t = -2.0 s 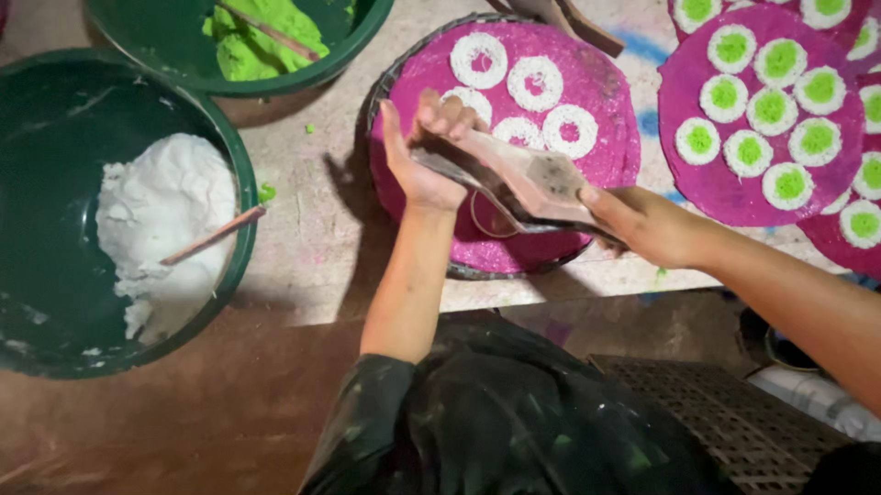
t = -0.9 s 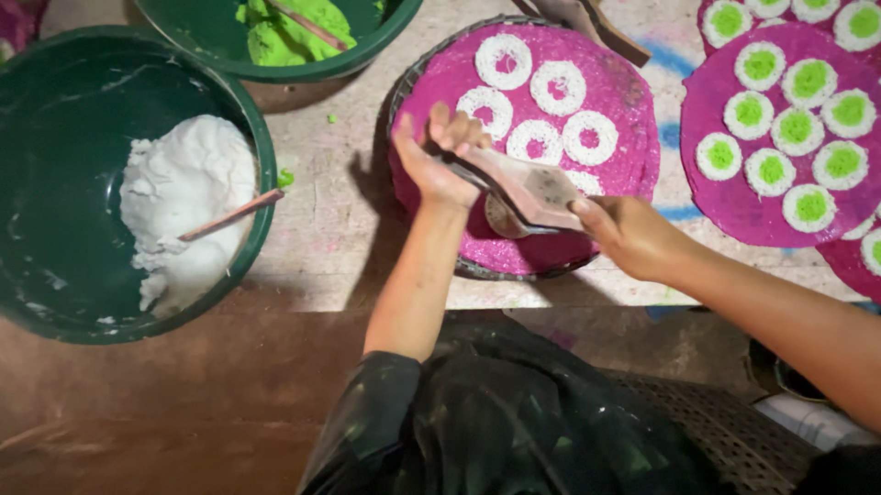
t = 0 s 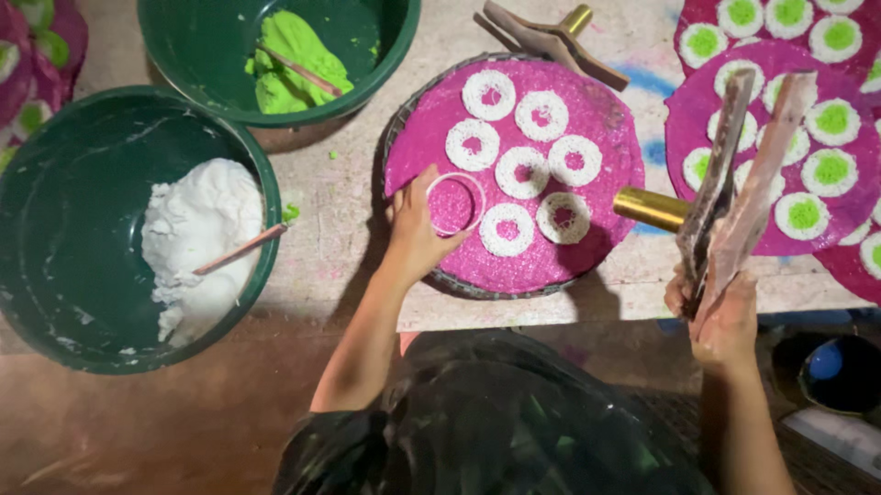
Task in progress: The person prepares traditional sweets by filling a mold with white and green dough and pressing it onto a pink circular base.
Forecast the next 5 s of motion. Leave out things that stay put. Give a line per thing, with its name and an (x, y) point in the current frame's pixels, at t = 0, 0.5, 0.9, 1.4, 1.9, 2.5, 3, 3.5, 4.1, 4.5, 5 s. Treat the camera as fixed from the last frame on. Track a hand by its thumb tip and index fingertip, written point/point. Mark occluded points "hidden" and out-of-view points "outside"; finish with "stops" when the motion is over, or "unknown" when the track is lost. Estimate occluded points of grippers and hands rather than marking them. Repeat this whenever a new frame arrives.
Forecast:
wooden press with brass nozzle for white dough: (719, 213) (447, 396) outside outside outside outside outside outside outside outside outside
thin white ring mold: (454, 203) (431, 251) stops
wooden-handled spatula for white dough: (241, 249) (241, 249) (241, 249) (241, 249) (182, 302) (188, 289) (185, 356) (27, 254) outside outside outside
left hand: (468, 238)/(434, 169) (452, 431)/(471, 370) (319, 469)/(346, 433) (6, 473)/(51, 424) outside outside outside (23, 379)/outside (39, 366)/outside (13, 380)/outside outside
right hand: (758, 277)/(697, 265) (540, 423)/(524, 331) outside/(412, 448) (50, 274)/outside (185, 320)/(176, 316) (170, 324)/(173, 321) (184, 376)/(160, 374) (28, 328)/(36, 319) outside outside outside

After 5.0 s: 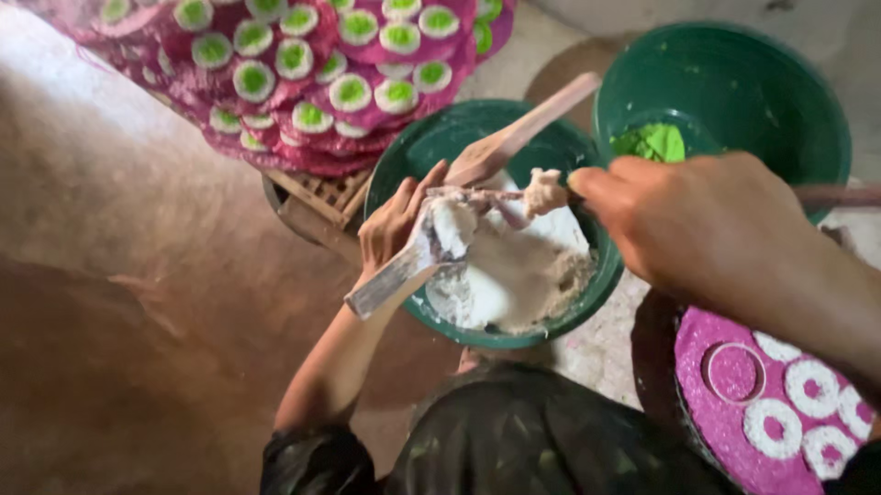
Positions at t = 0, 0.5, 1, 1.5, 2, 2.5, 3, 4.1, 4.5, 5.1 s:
wooden press with brass nozzle for white dough: (449, 213) (458, 218) (432, 198) (436, 179) (420, 154) (432, 170) (628, 277) outside outside (866, 385)
wooden-handled spatula for white dough: (661, 197) (629, 229) (524, 194) (552, 276) (515, 272) (518, 256) (502, 256) stops
left hand: (447, 213)/(433, 157) (466, 243)/(447, 174) (447, 215)/(434, 171) (455, 206)/(414, 147) (434, 179)/(400, 130) (451, 218)/(443, 173) (575, 332)/(600, 304) outside outside (783, 256)/(806, 266)
right hand: (628, 224)/(614, 207) (563, 252)/(553, 237) (532, 224)/(517, 186) (544, 285)/(533, 265) (507, 279)/(499, 260) (518, 288)/(512, 250) (759, 256)/(754, 138) outside outside outside/(860, 464)

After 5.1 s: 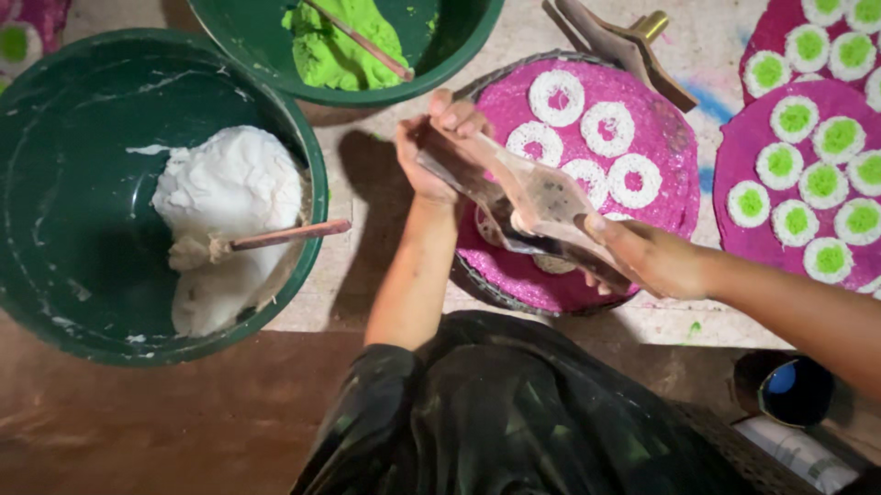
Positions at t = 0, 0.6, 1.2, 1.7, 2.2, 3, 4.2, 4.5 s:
wooden press with brass nozzle for white dough: (537, 206) (531, 174) (654, 192) (693, 223) (706, 230) (640, 212) (499, 163) (479, 171)
thin white ring mold: (498, 224) (498, 224) (498, 224) (499, 206) (477, 157) (481, 201) stops
left hand: (410, 117)/(433, 116) (410, 75)/(435, 82) (506, 208)/(489, 134) (504, 246)/(499, 163) (492, 201)/(460, 108) (456, 226)/(434, 193) (361, 99)/(390, 110) (338, 105)/(371, 117)
right hand: (596, 216)/(582, 268) (578, 199)/(570, 221) (725, 223)/(665, 247) (756, 283)/(667, 269) (762, 294)/(679, 266) (698, 262)/(627, 248) (543, 175)/(553, 191) (523, 185)/(541, 218)

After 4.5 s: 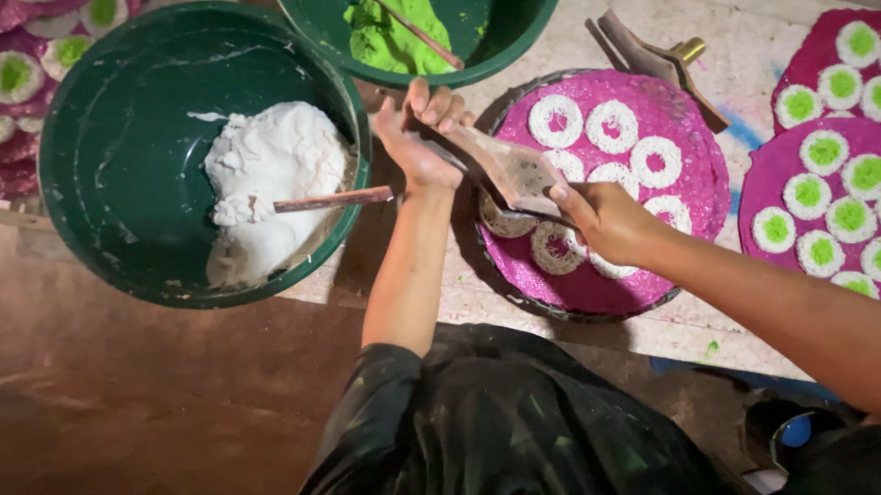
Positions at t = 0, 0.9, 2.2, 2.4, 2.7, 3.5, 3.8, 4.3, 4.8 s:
wooden press with brass nozzle for white dough: (512, 175) (765, 168) outside stops
wooden press with brass nozzle for green dough: (661, 69) (661, 69) (661, 69) (662, 55) (669, 69) (588, 183) (546, 164) (532, 159) (544, 152)
thin white ring mold: (507, 210) (495, 194) (405, 253) (404, 253) (407, 251) (400, 248) stops
left hand: (389, 101)/(417, 115) (497, 236)/(473, 166) (425, 278)/(389, 222) (421, 278)/(389, 217) (422, 279)/(392, 221) (490, 78)/(513, 64) (441, 76)/(453, 106) (436, 82)/(447, 107) (479, 172)/(483, 158)
right hand: (554, 190)/(568, 226) (789, 228)/(730, 200) (689, 44)/(711, 9) (696, 114)/(686, 98) (701, 108)/(698, 98) (645, 191)/(628, 228) (585, 171)/(597, 214) (567, 172)/(578, 194) (587, 171)/(580, 200)

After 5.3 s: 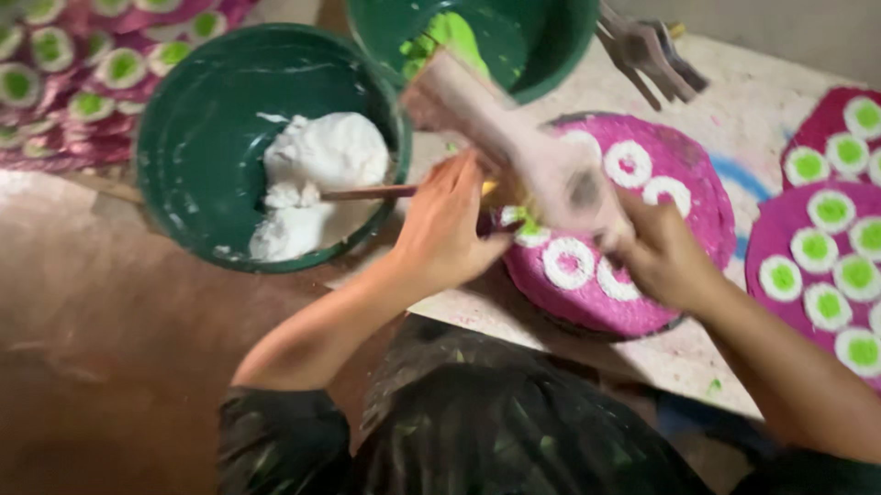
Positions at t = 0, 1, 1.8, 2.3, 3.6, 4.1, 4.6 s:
wooden press with brass nozzle for green dough: (551, 172) (237, 134) outside outside (274, 84) (239, 84) (286, 105)
wooden-handled spatula for green dough: (447, 73) (447, 73) (410, 50) (429, 114) (325, 54) (321, 62) (363, 84)
left hand: (497, 237)/(500, 191) (115, 151)/(211, 143) outside outside (290, 99)/(281, 55) (259, 96)/(251, 68) (296, 114)/(283, 76)
right hand: (601, 238)/(596, 229) (377, 84)/(365, 66) (408, 50)/(418, 60) (435, 108)/(425, 110) (318, 48)/(308, 39) (329, 65)/(315, 50) (271, 101)/(275, 92)

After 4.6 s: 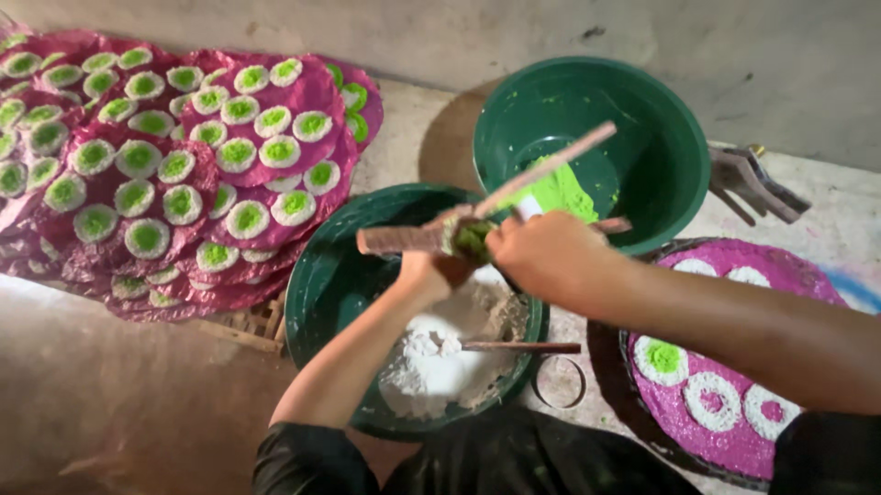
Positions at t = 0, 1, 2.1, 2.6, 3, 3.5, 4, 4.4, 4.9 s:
wooden press with brass nozzle for green dough: (468, 231) (557, 146) (820, 374) (841, 374) (821, 365) (854, 329) (793, 307) (803, 304) (877, 331)
wooden-handled spatula for green dough: (578, 230) hidden (675, 181) stops
left hand: (489, 244)/(473, 209) (529, 204)/(542, 194) (829, 436)/(860, 352) (749, 270)/(770, 284) (710, 266)/(733, 280) (786, 244)/(808, 236) (712, 218)/(725, 230) (739, 203)/(756, 220) (808, 225)/(820, 235)
right hand: (512, 252)/(512, 243) (630, 159)/(644, 104) outside/(802, 410) outside/(851, 420) (876, 399)/(857, 453) outside/(871, 400) (840, 345)/(814, 381) (845, 335)/(805, 361) outside

